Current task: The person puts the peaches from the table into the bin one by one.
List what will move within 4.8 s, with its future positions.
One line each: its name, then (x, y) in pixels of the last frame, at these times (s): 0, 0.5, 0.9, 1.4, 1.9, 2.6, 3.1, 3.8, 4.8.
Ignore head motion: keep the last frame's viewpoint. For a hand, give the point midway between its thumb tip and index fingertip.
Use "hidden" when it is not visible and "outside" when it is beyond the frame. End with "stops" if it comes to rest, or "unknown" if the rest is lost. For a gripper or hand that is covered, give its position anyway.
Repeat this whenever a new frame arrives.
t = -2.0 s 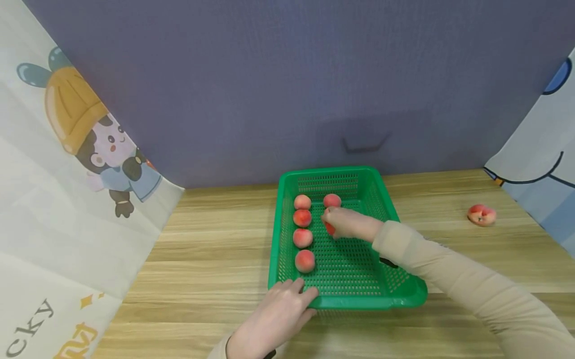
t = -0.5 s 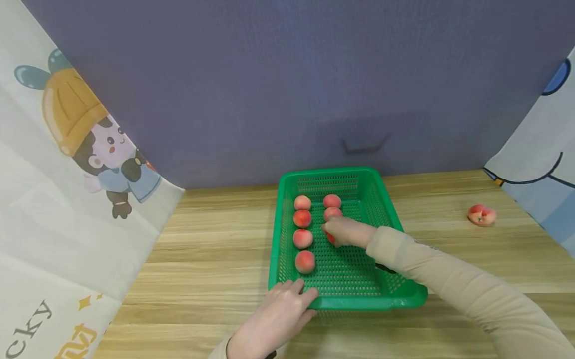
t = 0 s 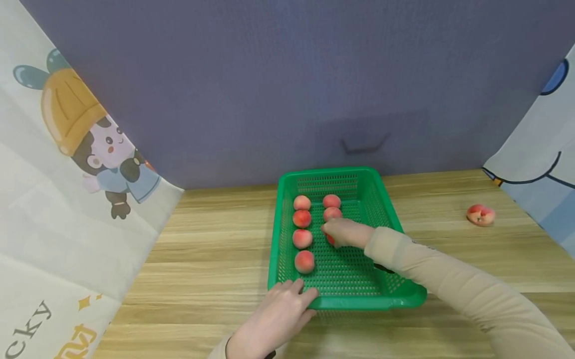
right hand: (335, 244) (331, 243) (329, 238) (327, 234) (333, 226) (350, 207) (371, 198) (400, 191) (443, 190)

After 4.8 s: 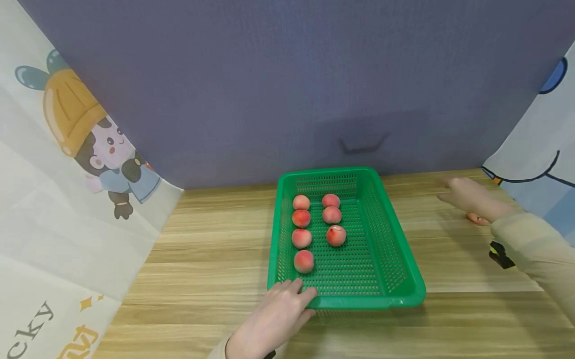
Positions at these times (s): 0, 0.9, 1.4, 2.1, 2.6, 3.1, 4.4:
red and pink peach: (479, 216) (479, 216) (478, 214) (479, 214) (477, 212) (475, 206) (454, 184)
right hand: (442, 189) (469, 201) (474, 206) (475, 209) (477, 210) (475, 204) (453, 181)

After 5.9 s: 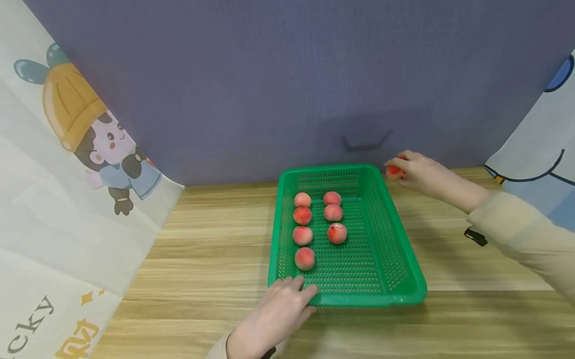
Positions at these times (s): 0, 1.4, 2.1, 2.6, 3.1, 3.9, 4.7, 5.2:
red and pink peach: (396, 173) (345, 195) (333, 217) (330, 233) (331, 242) (332, 255) hidden hidden
right hand: (396, 175) (345, 198) (335, 226) (330, 235) unknown

